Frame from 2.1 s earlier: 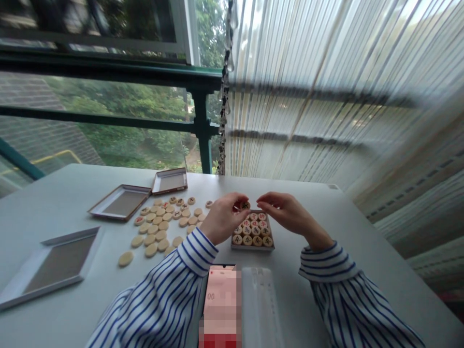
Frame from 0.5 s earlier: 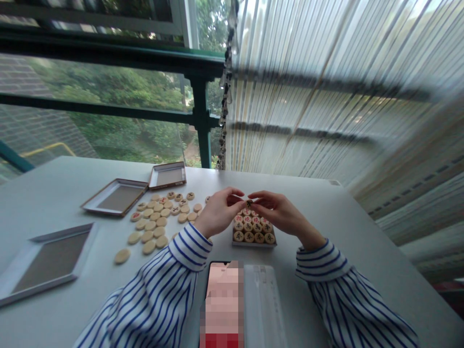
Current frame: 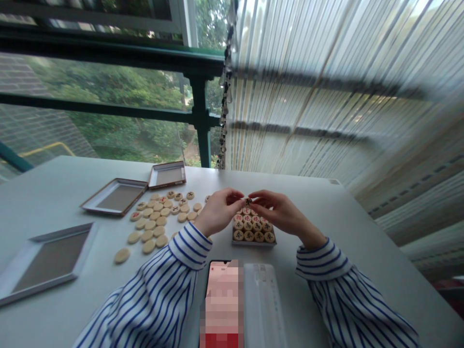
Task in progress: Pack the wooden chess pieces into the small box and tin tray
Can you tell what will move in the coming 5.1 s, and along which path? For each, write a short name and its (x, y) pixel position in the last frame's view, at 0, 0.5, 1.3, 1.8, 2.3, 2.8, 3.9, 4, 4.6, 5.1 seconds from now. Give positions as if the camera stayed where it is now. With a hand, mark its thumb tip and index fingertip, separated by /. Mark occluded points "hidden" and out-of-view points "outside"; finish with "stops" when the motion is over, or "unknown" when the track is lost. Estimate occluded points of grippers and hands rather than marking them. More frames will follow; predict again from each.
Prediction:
round wooden chess piece: (248, 201) (246, 203) (266, 216) (267, 218) (267, 219) (267, 227) stops
left hand: (247, 202)/(246, 199) (246, 202)/(246, 200) (236, 213)/(238, 210) (235, 215)/(242, 211) (235, 216)/(241, 211) (235, 215)/(240, 210) (235, 216)/(239, 209) stops
right hand: (252, 208)/(247, 199) (249, 211)/(246, 204) (266, 215)/(264, 212) (267, 217)/(266, 215) (266, 219)/(265, 216) (270, 215)/(265, 215) (271, 217)/(264, 217) (270, 217)/(264, 215) (270, 211)/(266, 211) (271, 208)/(266, 206)

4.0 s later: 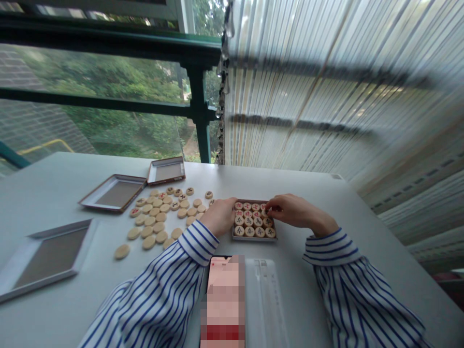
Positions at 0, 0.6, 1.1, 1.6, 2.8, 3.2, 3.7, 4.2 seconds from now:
left hand: (236, 211)/(240, 203) (235, 211)/(240, 203) (235, 212)/(240, 201) (235, 212)/(240, 202) (238, 205)/(238, 196) (198, 191)/(200, 184) (187, 204)/(190, 197) (211, 200)/(212, 196)
right hand: (271, 212)/(265, 211) (271, 207)/(267, 207) (272, 203)/(267, 201) (271, 205)/(266, 203) (273, 194)/(266, 192) (270, 193)/(262, 190) (253, 202)/(248, 199) (228, 199)/(225, 194)

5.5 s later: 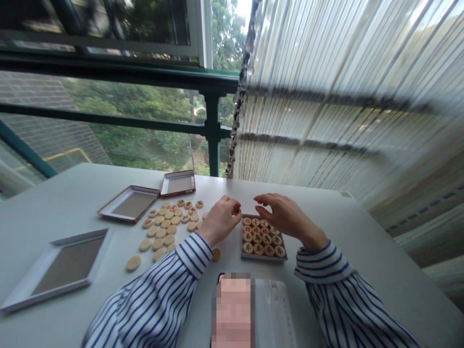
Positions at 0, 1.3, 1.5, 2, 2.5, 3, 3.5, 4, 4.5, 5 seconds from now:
round wooden chess piece: (237, 209) (255, 213) (255, 213) (255, 213) (255, 213) (257, 215) (258, 215) (261, 216) (262, 219) (263, 221)
left hand: (241, 212)/(242, 208) (257, 212)/(255, 212) (256, 212)/(254, 211) (256, 213)/(253, 210) (257, 212)/(254, 211) (251, 212)/(252, 210) (244, 218)/(246, 213) stops
right hand: (258, 208)/(253, 201) (259, 220)/(254, 216) (259, 219)/(254, 216) (259, 220)/(253, 217) (260, 221)/(254, 216) (260, 221)/(257, 217) (262, 220)/(258, 216) (263, 220)/(262, 217) (265, 221)/(262, 217) (268, 223)/(265, 220)

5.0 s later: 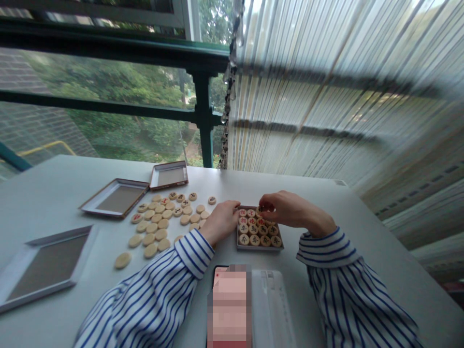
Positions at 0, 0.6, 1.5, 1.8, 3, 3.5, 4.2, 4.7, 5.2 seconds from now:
left hand: (238, 210)/(242, 205) (238, 211)/(242, 205) (240, 210)/(242, 205) (239, 211)/(242, 206) (239, 211)/(242, 205) (239, 210)/(242, 205) (239, 206)/(240, 198) (204, 190)/(204, 184) (161, 207)/(166, 201)
right hand: (264, 214)/(261, 211) (263, 219)/(262, 216) (266, 217)/(262, 218) (267, 216)/(263, 218) (270, 214)/(266, 216) (273, 215)/(268, 219) (268, 203)/(265, 206) (263, 197)/(257, 197) (244, 205)/(240, 202)

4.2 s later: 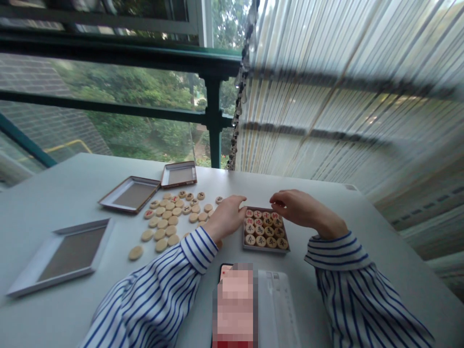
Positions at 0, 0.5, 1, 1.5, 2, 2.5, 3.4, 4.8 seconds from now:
left hand: (246, 207)/(247, 199) (213, 190)/(212, 184) (172, 204)/(177, 199) (182, 212)/(188, 205) (183, 212)/(190, 205) (186, 190)/(193, 185) (202, 202)/(203, 195) (190, 213)/(194, 208)
right hand: (275, 205)/(272, 208) (270, 199)/(264, 199) (252, 206)/(247, 202) (218, 211)/(216, 208) (207, 209)/(208, 209) (209, 208)/(209, 208) (202, 194)/(203, 196) (204, 204)/(206, 202)

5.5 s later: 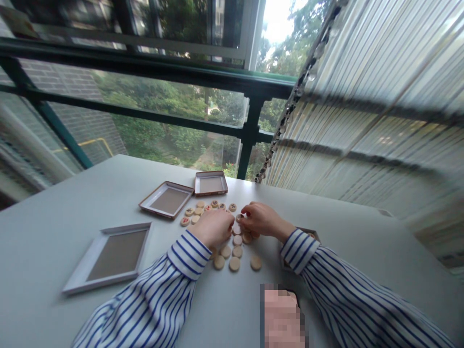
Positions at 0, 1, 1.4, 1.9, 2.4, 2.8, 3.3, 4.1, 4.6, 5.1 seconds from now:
round wooden chess piece: hidden (228, 212) (227, 216) (224, 234) stops
round wooden chess piece: (219, 262) (219, 262) (219, 262) (219, 262) (219, 262) (219, 262) (218, 255) (217, 244) (220, 246) (223, 259)
left hand: (229, 227)/(229, 231) (228, 212)/(230, 216) (229, 213)/(227, 219) (221, 207)/(219, 205) (220, 234)/(222, 228) (222, 269)/(228, 254) (223, 265)/(226, 261) (216, 242)/(215, 237) (219, 242)/(220, 236) (225, 265)/(227, 255)
right hand: (239, 219)/(242, 216) (233, 216)/(228, 212) (230, 216)/(227, 215) (225, 231)/(226, 232) (231, 230)/(232, 230) (246, 234)/(241, 230) (244, 243)/(238, 240) (242, 245)/(234, 241) (239, 252)/(230, 242) (247, 238)/(240, 231)

